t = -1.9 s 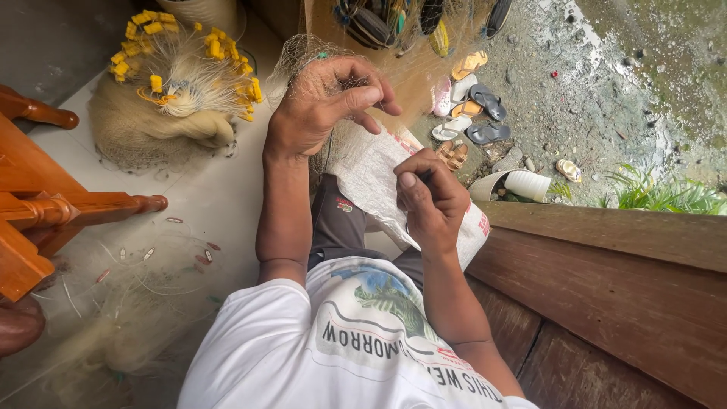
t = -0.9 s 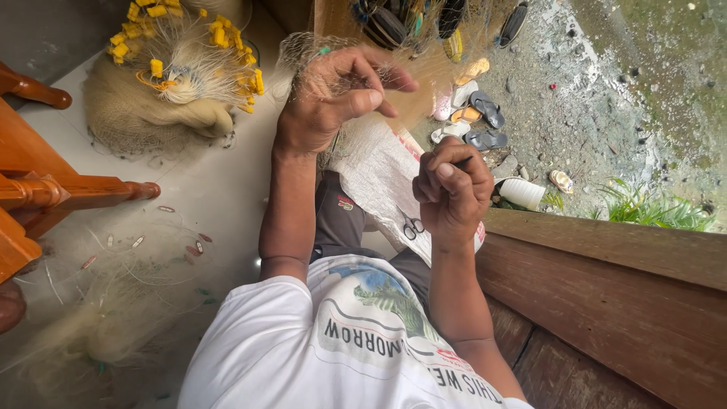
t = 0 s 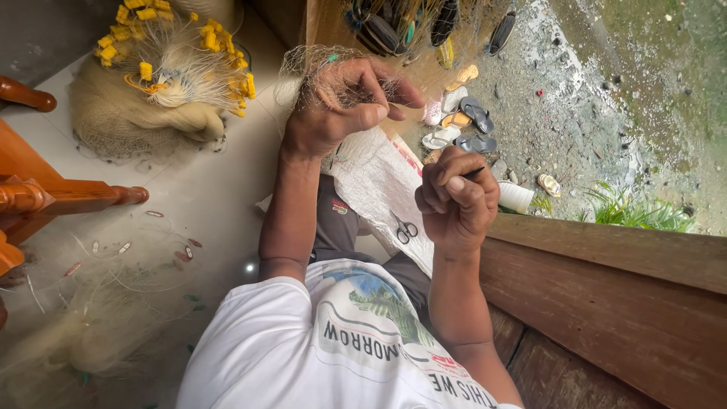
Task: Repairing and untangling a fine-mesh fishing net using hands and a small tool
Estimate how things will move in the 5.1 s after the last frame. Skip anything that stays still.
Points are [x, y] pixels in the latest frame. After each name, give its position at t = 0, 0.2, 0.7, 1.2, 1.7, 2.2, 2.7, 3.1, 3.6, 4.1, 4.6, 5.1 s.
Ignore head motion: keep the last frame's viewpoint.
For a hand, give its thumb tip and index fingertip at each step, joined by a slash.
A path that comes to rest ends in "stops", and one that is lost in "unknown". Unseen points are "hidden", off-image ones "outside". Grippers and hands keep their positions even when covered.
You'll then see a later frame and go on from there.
fine-mesh tan fishing net: [352, 65] [352, 53] [365, 61] [362, 58] [359, 61] [354, 59] [367, 61] [371, 73] [389, 77] [248, 27] [360, 71] [374, 71]
small black pointed tool: [473, 173] [469, 167] [460, 189] [482, 171] [493, 167] [498, 166] [505, 151] [476, 152] [508, 169] [491, 164] [475, 159] [459, 154]
left hand: [386, 111]/[383, 112] [377, 106]/[381, 106] [394, 110]/[387, 110] [391, 109]/[386, 111] [394, 112]/[382, 112] [390, 104]/[385, 108] [375, 89]/[386, 98] [341, 101]/[359, 107] [306, 123]/[326, 124] [283, 186]/[267, 149] [230, 152]/[232, 156] [232, 157]/[288, 172]
right hand: [450, 181]/[446, 184] [445, 174]/[437, 177] [438, 192]/[431, 195] [458, 177]/[452, 178] [469, 173]/[464, 177] [474, 173]/[467, 177] [483, 157]/[476, 160] [457, 155]/[449, 157] [491, 168]/[480, 167] [364, 112]/[356, 112] [444, 139]/[437, 136] [438, 156]/[431, 153]

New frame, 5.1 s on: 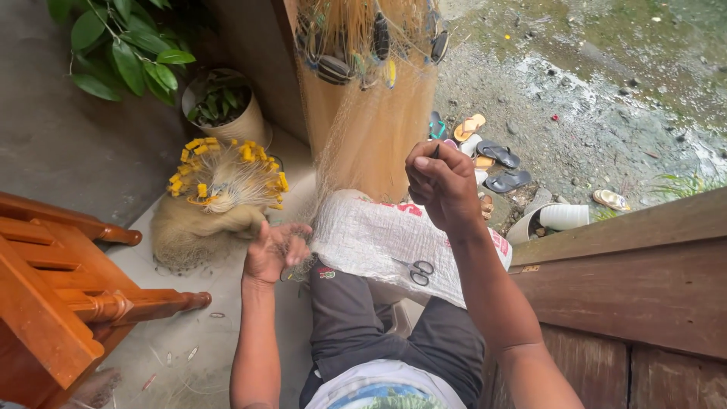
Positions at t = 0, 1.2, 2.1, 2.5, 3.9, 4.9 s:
fine-mesh tan fishing net: [361, 125] [359, 120] [395, 99] [397, 108] [376, 115] [373, 98]
small black pointed tool: [435, 153] [414, 165] [400, 179] [400, 191] [409, 198] [380, 202]
left hand: [262, 221]/[311, 227] [297, 218]/[326, 164] [351, 122]/[379, 113] [355, 111]/[400, 139] [358, 139]/[382, 157] [365, 108]/[366, 103]
right hand: [418, 160]/[411, 160] [369, 180]/[356, 173] [375, 175]/[372, 172] [381, 186]/[372, 175] [385, 188]/[374, 180] [369, 182]/[359, 179]

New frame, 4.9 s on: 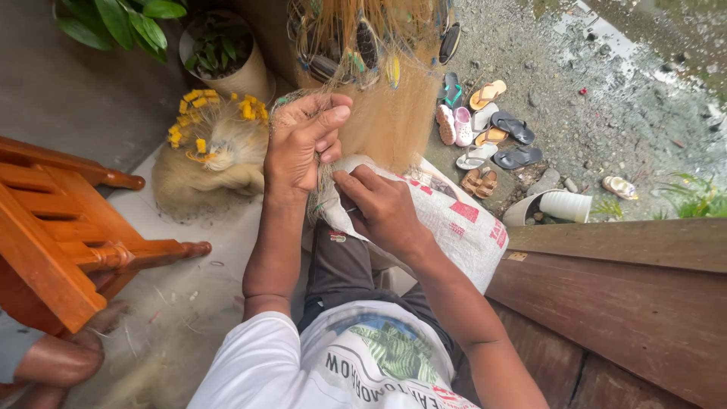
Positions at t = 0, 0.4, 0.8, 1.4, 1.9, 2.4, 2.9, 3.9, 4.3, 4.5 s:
fine-mesh tan fishing net: [358, 97] [346, 88] [347, 91] [318, 95] [296, 98] [321, 86] [340, 95] [326, 86] [339, 80] [344, 78]
small black pointed tool: [354, 209] [398, 211] [398, 207] [361, 238] [369, 241] [394, 228] [388, 243] [424, 116] [432, 116] [438, 119]
left hand: [348, 109]/[351, 99] [350, 112]/[351, 104] [350, 115]/[353, 110] [341, 131]/[352, 131] [316, 137]/[321, 147] [338, 126]/[344, 129] [377, 140]/[378, 146] [344, 110]/[348, 116] [358, 110]/[366, 115] [362, 107]/[368, 113]
right hand: [345, 187]/[335, 184] [378, 185]/[375, 164] [373, 187]/[371, 179] [335, 219]/[325, 215] [345, 222]/[335, 223] [368, 206]/[361, 205] [360, 219]/[350, 218] [389, 100]/[380, 106] [397, 96]/[391, 108] [404, 100]/[399, 109]

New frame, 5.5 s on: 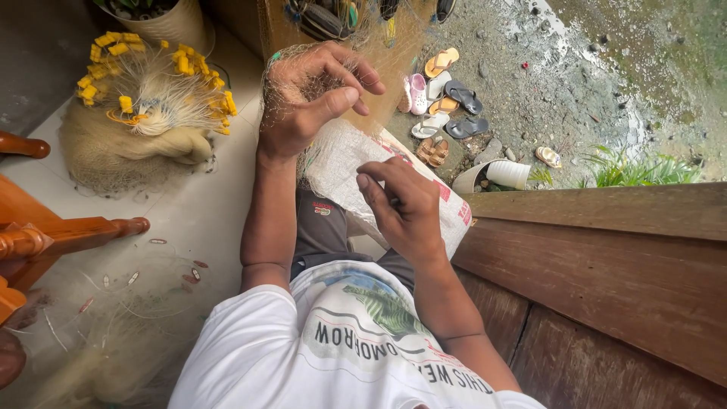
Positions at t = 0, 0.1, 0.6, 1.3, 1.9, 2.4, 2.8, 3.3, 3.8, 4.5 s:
fine-mesh tan fishing net: [335, 57] [334, 56] [331, 59] [332, 59] [336, 62] [332, 74] [327, 68] [318, 74] [314, 55] [316, 58]
small black pointed tool: [392, 197] [392, 203] [393, 200] [399, 197] [406, 195] [414, 201] [427, 198] [413, 222] [372, 200] [380, 201]
left hand: [356, 93]/[360, 106] [352, 93]/[356, 106] [340, 94]/[343, 95] [345, 90]/[350, 95] [350, 88]/[359, 84] [346, 84]/[384, 90] [346, 85]/[355, 86] [353, 101]/[353, 104] [328, 94]/[328, 97] [335, 103]/[340, 102]
right hand: [361, 177]/[359, 176] [363, 181]/[361, 179] [364, 180]/[361, 179] [371, 173]/[365, 168] [380, 174]/[371, 170] [389, 182]/[382, 179] [399, 183]/[391, 175] [379, 205]/[372, 197] [346, 183]/[339, 178] [352, 182]/[346, 177]

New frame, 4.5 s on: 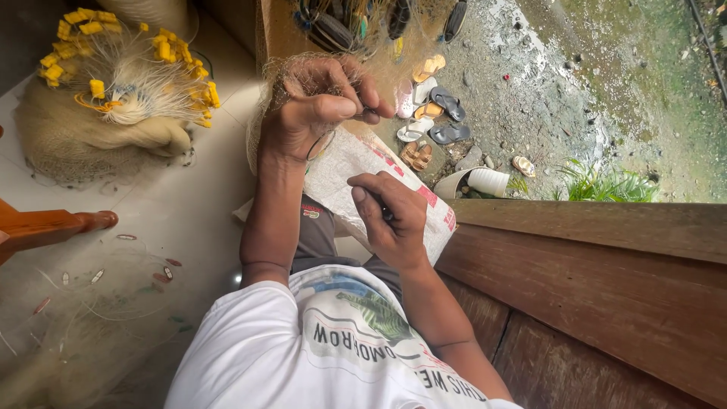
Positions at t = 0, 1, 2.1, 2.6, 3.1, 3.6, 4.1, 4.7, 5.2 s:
fine-mesh tan fishing net: [332, 62] [366, 54] [371, 56] [360, 63] [342, 71] [330, 80] [331, 80] [292, 69] [314, 71]
small black pointed tool: [385, 210] [397, 201] [415, 201] [423, 204] [414, 213] [409, 241] [361, 230] [353, 29] [426, 102]
left hand: [348, 110]/[351, 108] [408, 88]/[403, 92] [396, 77]/[389, 90] [385, 94]/[385, 81] [367, 107]/[371, 104] [362, 118]/[361, 115] [358, 111]/[363, 115] [331, 93]/[330, 78] [325, 88]/[330, 92]
right hand: [358, 191]/[351, 185] [374, 181]/[367, 175] [392, 179]/[383, 176] [400, 183]/[390, 180] [390, 193]/[380, 191] [380, 221]/[370, 216] [340, 194]/[331, 182] [333, 47]/[323, 47] [378, 80]/[373, 46]

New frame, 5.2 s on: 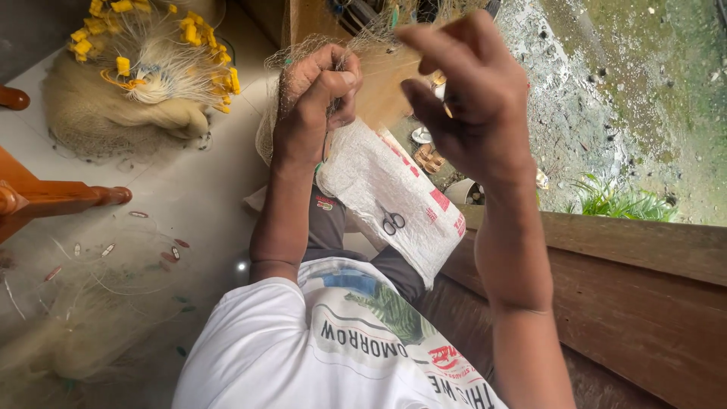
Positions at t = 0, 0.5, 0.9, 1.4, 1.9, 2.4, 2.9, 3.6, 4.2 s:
fine-mesh tan fishing net: [341, 59] [323, 52] [307, 60] [313, 62] [304, 71] [280, 120] [408, 16] [373, 48] [391, 67]
small black pointed tool: [452, 97] [441, 47] [426, 54] [413, 70] [389, 78] [292, 96] [250, 108] [267, 170] [282, 225]
left hand: [350, 77]/[355, 82] [358, 80]/[356, 83] [370, 77]/[352, 95] [370, 87]/[367, 88] [374, 86]/[360, 101] [299, 86]/[293, 89] [328, 91]/[314, 76] [335, 95]/[369, 83] [387, 94]/[378, 98]
right hand: [404, 72]/[404, 36] [384, 54]/[362, 57] [392, 63]/[341, 65] [370, 60]/[351, 73] [354, 59]/[345, 64] [327, 99]/[312, 87] [297, 130]/[283, 104] [232, 126]/[248, 125] [297, 174]/[285, 171]

